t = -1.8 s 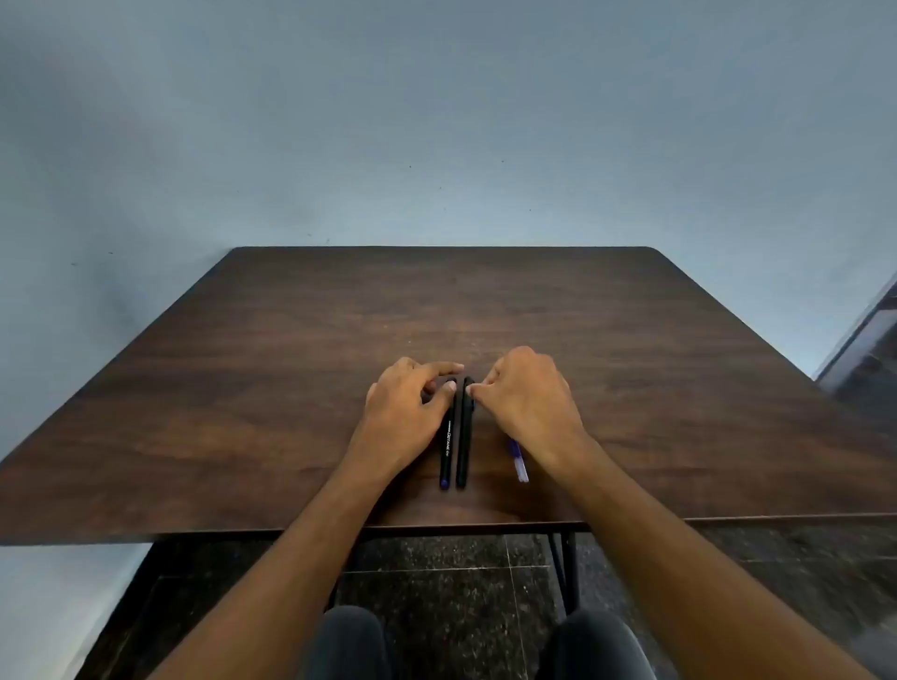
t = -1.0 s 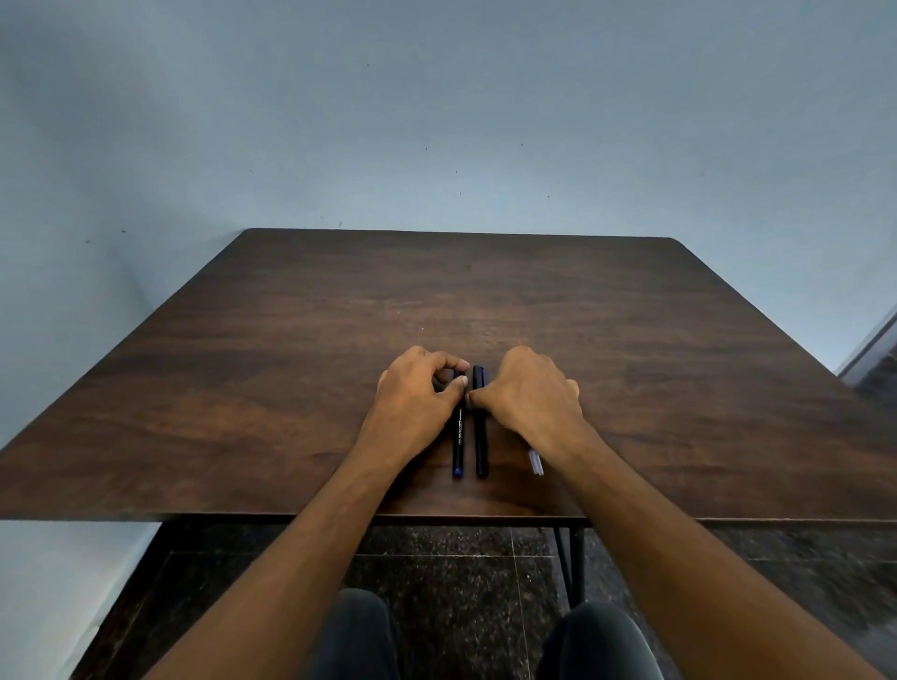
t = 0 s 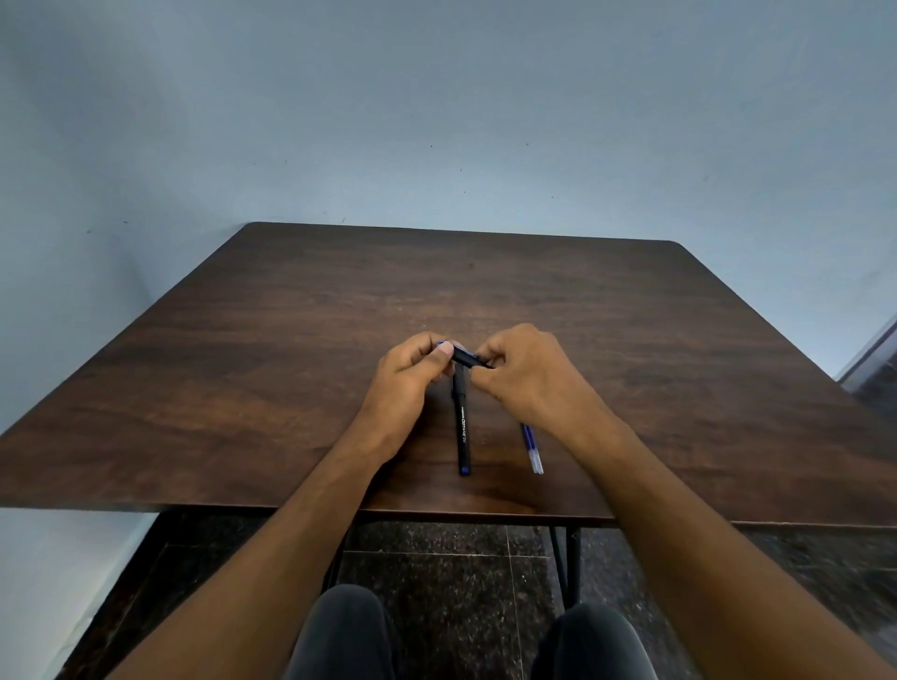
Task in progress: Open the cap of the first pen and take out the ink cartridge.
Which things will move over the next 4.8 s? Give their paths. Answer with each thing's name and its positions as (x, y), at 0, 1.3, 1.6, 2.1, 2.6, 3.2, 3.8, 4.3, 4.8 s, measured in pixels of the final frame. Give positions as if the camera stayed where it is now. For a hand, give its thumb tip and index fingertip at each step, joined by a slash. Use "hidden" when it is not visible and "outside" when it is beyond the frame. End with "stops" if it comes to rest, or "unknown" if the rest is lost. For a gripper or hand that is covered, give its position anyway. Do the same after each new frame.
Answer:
black pen barrel: (485, 365) (501, 394) (500, 408) (504, 409) (495, 412) (484, 407) stops
black pen cap: (460, 356) (424, 359) (408, 362) (411, 364) (423, 389) stops
black pen grip with blue tip: hidden (467, 367) (454, 366) (458, 367) (443, 357) (434, 361) (432, 358) stops
left hand: (444, 348)/(465, 360) (404, 327)/(408, 360) (387, 358)/(393, 369) (423, 353)/(394, 378) (411, 347)/(426, 350) (434, 352)/(442, 355) (432, 368)/(441, 343) (433, 351)/(447, 338) (437, 349)/(432, 351)
right hand: (468, 369)/(475, 377) (492, 398)/(475, 414) (482, 397)/(472, 391) (482, 395)/(475, 380) (466, 389)/(459, 382) (455, 387)/(445, 389) (453, 386)/(443, 388) (456, 382)/(444, 379) (453, 386)/(442, 377)

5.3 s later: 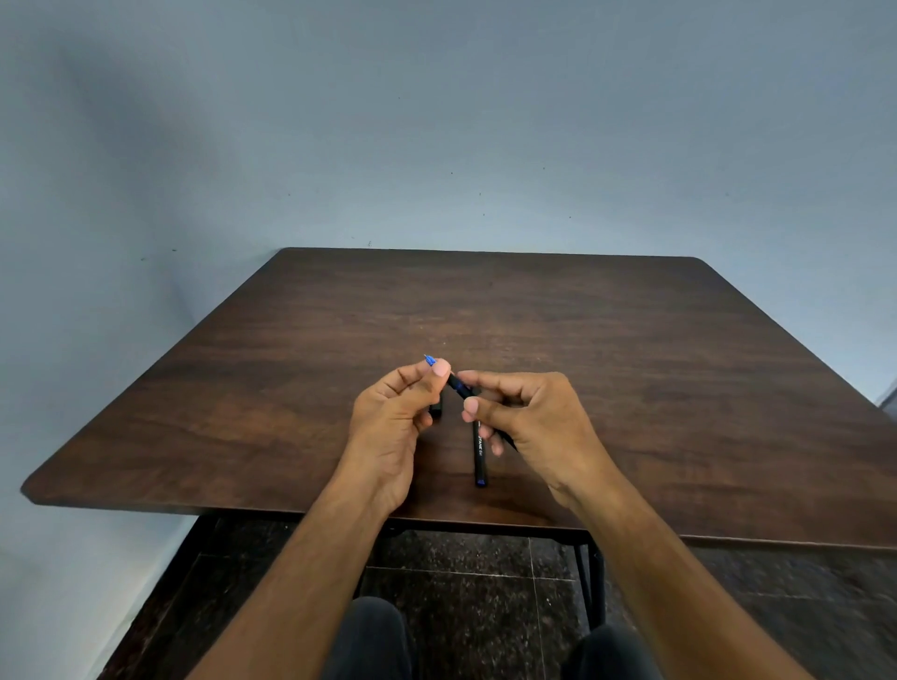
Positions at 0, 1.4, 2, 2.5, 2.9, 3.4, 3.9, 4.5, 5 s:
black pen barrel: (492, 423) (518, 446) (521, 445) (520, 446) (526, 444) (521, 445) (505, 450) (458, 451) (446, 452)
black pen grip with blue tip: (443, 372) (391, 358) (427, 421) (430, 424) (427, 428) (423, 434) stops
blue ink cartridge: hidden (460, 391) (478, 382) (478, 384) (480, 380) (467, 384) (408, 361) (309, 370) (313, 392)
left hand: (448, 369)/(447, 371) (399, 344)/(397, 359) (443, 425)/(419, 428) (447, 426)/(420, 421) (450, 386)/(444, 386) (459, 369)/(465, 378) (388, 332)/(394, 341) (312, 369)/(310, 388) (320, 389)/(311, 398)
right hand: (468, 404)/(462, 376) (486, 420)/(478, 404) (494, 415)/(489, 399) (492, 416)/(489, 400) (495, 413)/(491, 399) (491, 420)/(485, 401) (474, 425)/(465, 408) (428, 421)/(422, 409) (419, 425)/(411, 412)

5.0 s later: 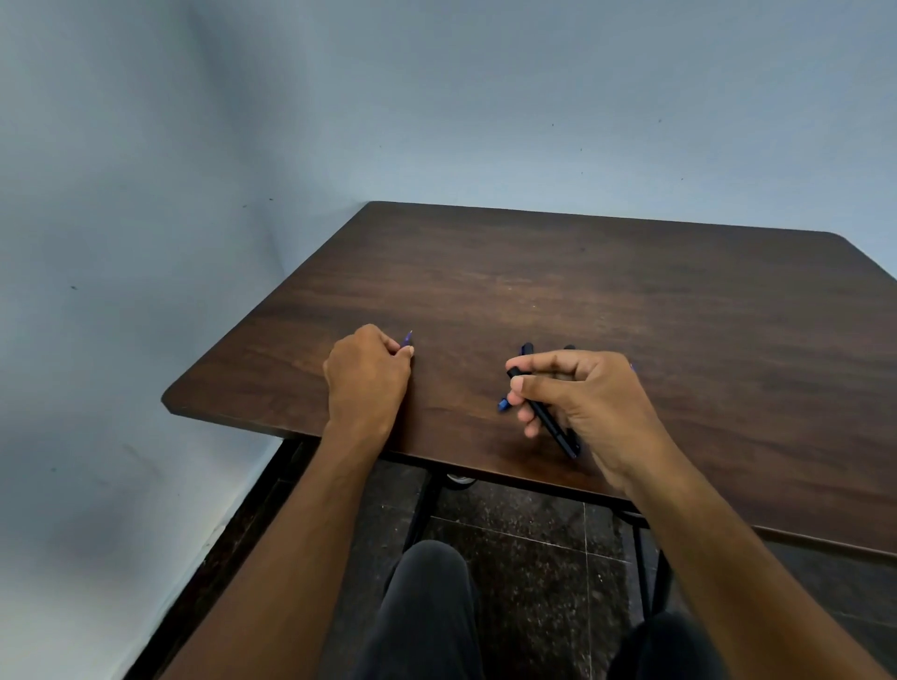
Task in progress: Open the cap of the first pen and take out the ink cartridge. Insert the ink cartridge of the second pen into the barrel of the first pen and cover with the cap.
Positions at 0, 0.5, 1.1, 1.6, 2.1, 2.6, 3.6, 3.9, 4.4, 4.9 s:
black pen barrel: (544, 415) (548, 414) (560, 394) (607, 364) (600, 377) (587, 378) (587, 382) (587, 383) (586, 382) (581, 379)
blue ink cartridge: (406, 342) (415, 342) (397, 374) stops
blue ink cartridge: (694, 445) (694, 445) (694, 445) (694, 445) (694, 445) (669, 411) (694, 385) (719, 352) (735, 325) (732, 332)
left hand: (412, 340)/(403, 348) (416, 341)/(399, 347) (528, 338)/(521, 351) (610, 375)/(597, 355) (607, 380)/(603, 365) (597, 380)/(593, 363) (595, 386)/(595, 371) (597, 387)/(599, 372) (593, 389)/(595, 372) (590, 382)/(587, 367)
right hand: (517, 384)/(509, 371) (522, 381)/(516, 370) (564, 357)/(570, 345) (609, 348)/(618, 345) (659, 358)/(663, 370) (627, 392)/(652, 406) (650, 368)/(665, 387) (682, 343)/(691, 345) (698, 327)/(702, 327) (696, 334)/(698, 337)

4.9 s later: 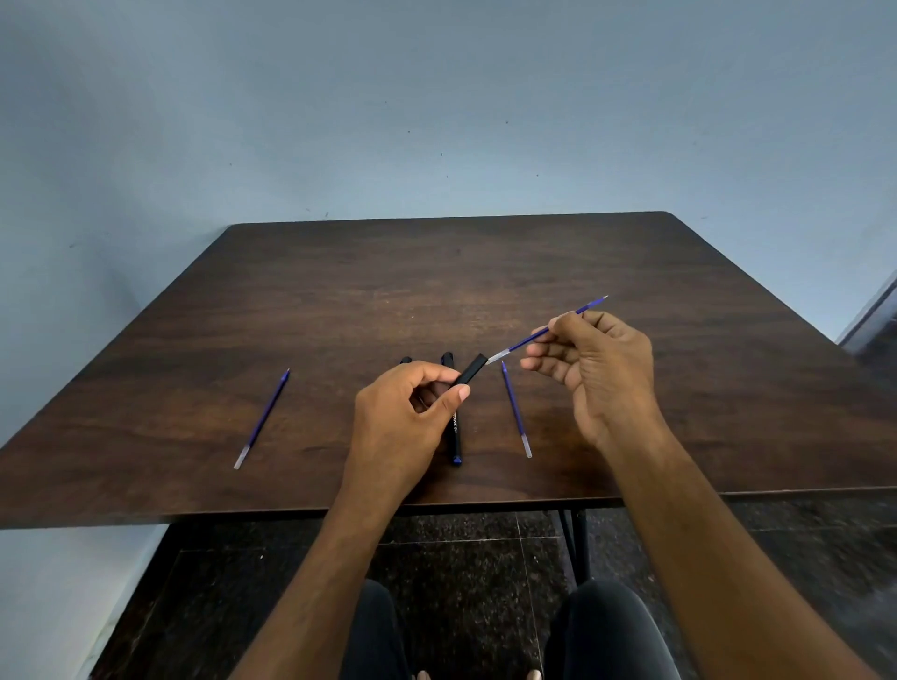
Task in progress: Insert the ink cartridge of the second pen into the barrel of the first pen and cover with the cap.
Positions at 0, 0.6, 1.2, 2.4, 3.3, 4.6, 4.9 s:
black pen barrel: (454, 387) (456, 387) (455, 385) (351, 375) (362, 379) (373, 381) (371, 383)
black pen grip with blue tip: hidden hidden hidden (395, 416) (470, 338) (430, 362) (428, 364)
blue ink cartridge: (547, 329) (536, 332) (499, 348) (386, 341) (400, 353) hidden hidden
left hand: (463, 388)/(458, 374) (465, 392)/(460, 375) (463, 389)/(460, 373) (358, 383)/(371, 354) (366, 384)/(382, 359) (371, 389)/(389, 365) (369, 389)/(389, 364)
right hand: (551, 325)/(551, 327) (537, 328)/(540, 331) (511, 332)/(510, 342) (391, 418)/(372, 405) (457, 348)/(455, 342) (420, 374)/(415, 360) (415, 376)/(410, 363)

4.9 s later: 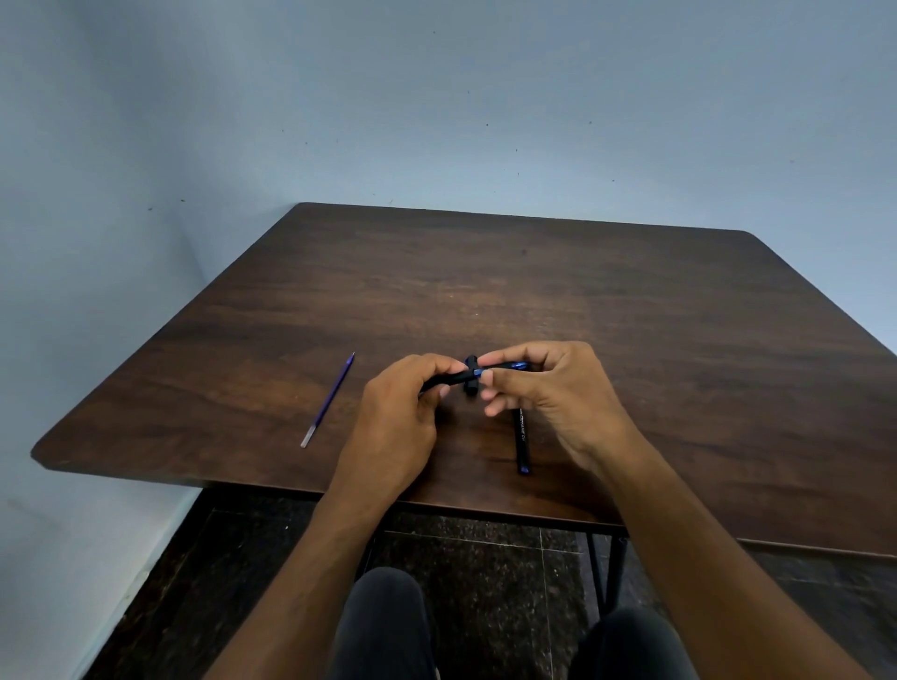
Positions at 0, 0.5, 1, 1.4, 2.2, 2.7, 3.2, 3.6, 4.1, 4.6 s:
right hand: (486, 379)/(482, 365) (480, 357)/(486, 388) (492, 378)/(490, 362) (485, 348)/(500, 387) (486, 348)/(499, 389) (489, 377)/(492, 372) (489, 383)/(491, 359) (490, 359)/(500, 382) (494, 376)/(496, 365) (493, 373)/(497, 366)

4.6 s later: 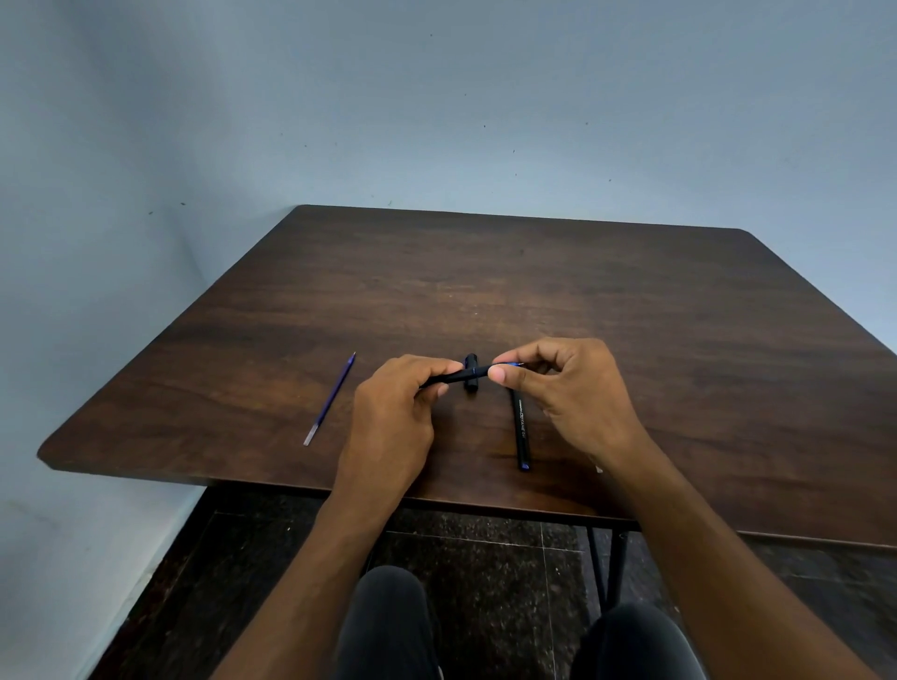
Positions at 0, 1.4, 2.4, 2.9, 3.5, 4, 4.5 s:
black pen barrel: (440, 379) (417, 376) (435, 373) (438, 375) (439, 378) (438, 373) (509, 394)
black pen cap: (471, 373) (465, 362) (520, 324) (523, 321) (487, 343) (478, 342) (511, 314)
black pen grip with blue tip: (500, 367) (460, 335) (476, 346) (480, 347) hidden hidden hidden
left hand: (435, 386)/(452, 359) (429, 379)/(439, 345) (428, 381)/(446, 352) (429, 381)/(447, 352) (435, 385)/(451, 358) (431, 383)/(440, 351) (498, 373)/(510, 360)
right hand: (493, 370)/(497, 363) (461, 365)/(470, 353) (519, 315)/(516, 322) (522, 310)/(520, 319) (483, 338)/(483, 345) (469, 336)/(469, 342) (503, 331)/(497, 347)

